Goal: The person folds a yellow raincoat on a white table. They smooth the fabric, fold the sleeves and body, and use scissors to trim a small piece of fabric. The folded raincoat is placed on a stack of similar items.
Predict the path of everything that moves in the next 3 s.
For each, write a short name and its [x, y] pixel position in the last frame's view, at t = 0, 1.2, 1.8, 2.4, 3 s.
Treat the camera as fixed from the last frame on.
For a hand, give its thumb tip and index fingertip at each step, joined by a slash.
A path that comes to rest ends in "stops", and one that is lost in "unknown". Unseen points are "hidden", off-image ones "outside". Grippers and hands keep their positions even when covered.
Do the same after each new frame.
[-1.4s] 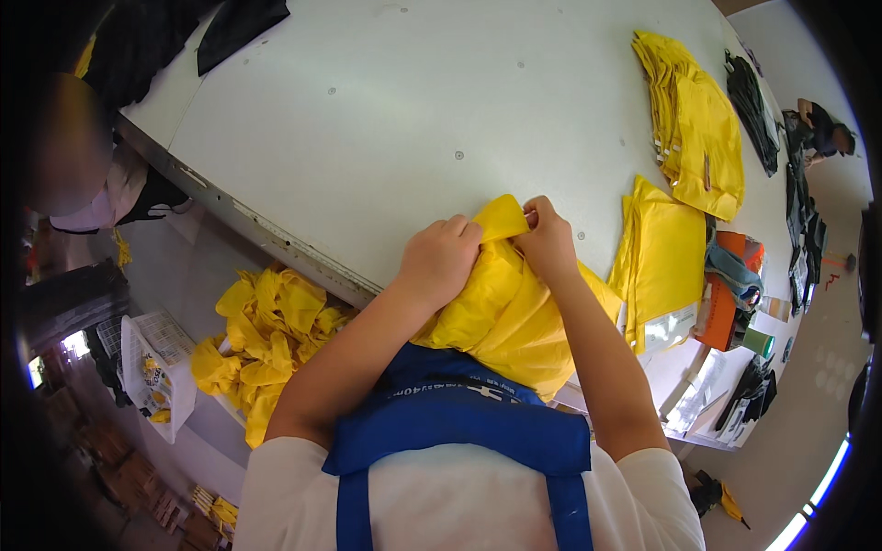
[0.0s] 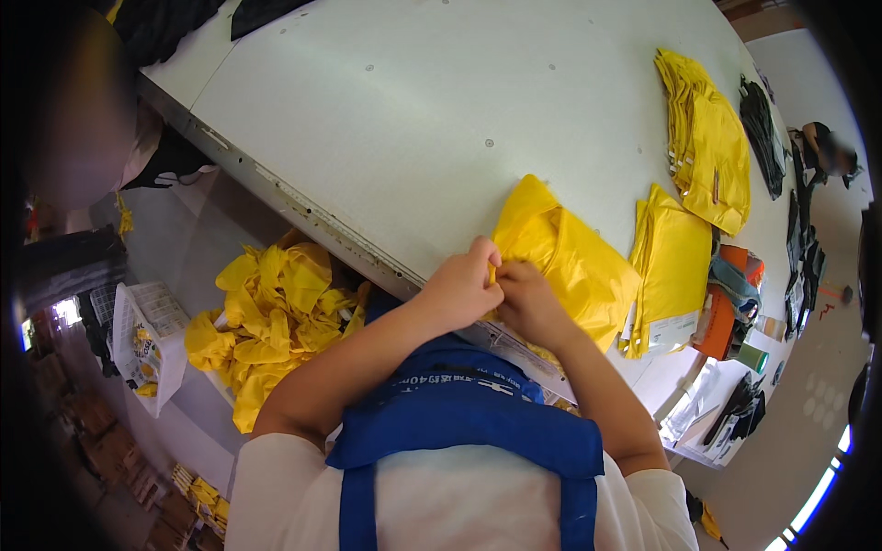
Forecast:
yellow raincoat in zippered pouch: [562, 264] [556, 278] [550, 286] [543, 286] [531, 270]
left hand: [493, 289]/[487, 264] [516, 282]/[513, 273] [508, 263]/[507, 255] [475, 333]/[468, 326] [460, 321]/[454, 316]
right hand: [490, 310]/[485, 292] [496, 300]/[527, 251] [476, 350]/[469, 339] [491, 338]/[483, 329] [481, 309]/[472, 302]

